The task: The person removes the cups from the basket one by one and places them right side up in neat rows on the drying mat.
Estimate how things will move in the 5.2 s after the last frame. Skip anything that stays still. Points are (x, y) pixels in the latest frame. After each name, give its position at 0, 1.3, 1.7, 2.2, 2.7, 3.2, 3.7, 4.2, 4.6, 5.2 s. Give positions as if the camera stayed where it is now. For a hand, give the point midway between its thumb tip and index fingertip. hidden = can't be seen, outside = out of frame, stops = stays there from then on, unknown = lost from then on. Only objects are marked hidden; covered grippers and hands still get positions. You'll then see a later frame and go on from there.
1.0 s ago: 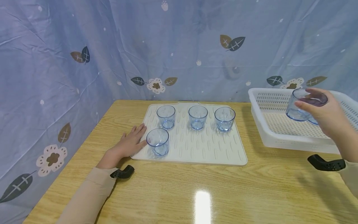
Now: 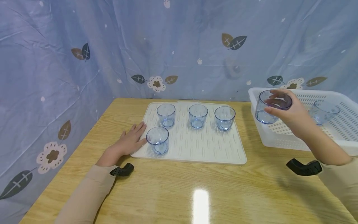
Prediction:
clear blue cup: (272, 106) (224, 119) (212, 123) (200, 132) (196, 140) stops
right hand: (269, 100) (219, 115) (207, 120) (195, 130) (191, 138) (191, 139) (192, 140) (193, 140) (193, 141) (198, 136)

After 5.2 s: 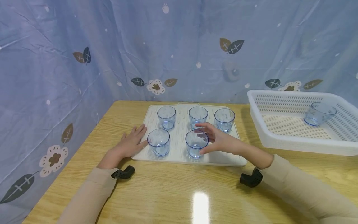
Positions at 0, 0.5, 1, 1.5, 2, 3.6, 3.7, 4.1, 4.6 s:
right hand: (198, 138) (206, 133) (225, 115) (250, 106) (275, 97) (339, 93) (337, 98) (332, 105) (332, 108)

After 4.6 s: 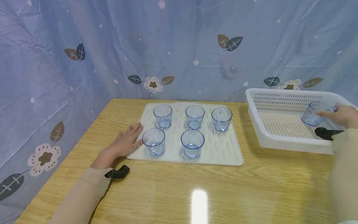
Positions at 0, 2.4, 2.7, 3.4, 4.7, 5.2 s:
clear blue cup: (317, 114) hidden (308, 111) (305, 100) (301, 89) (289, 88)

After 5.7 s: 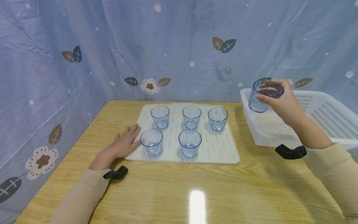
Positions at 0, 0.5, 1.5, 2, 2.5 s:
clear blue cup: (265, 96) (248, 110) (229, 134) (226, 139) hidden
right hand: (263, 89) (247, 104) (226, 131) (223, 138) unknown

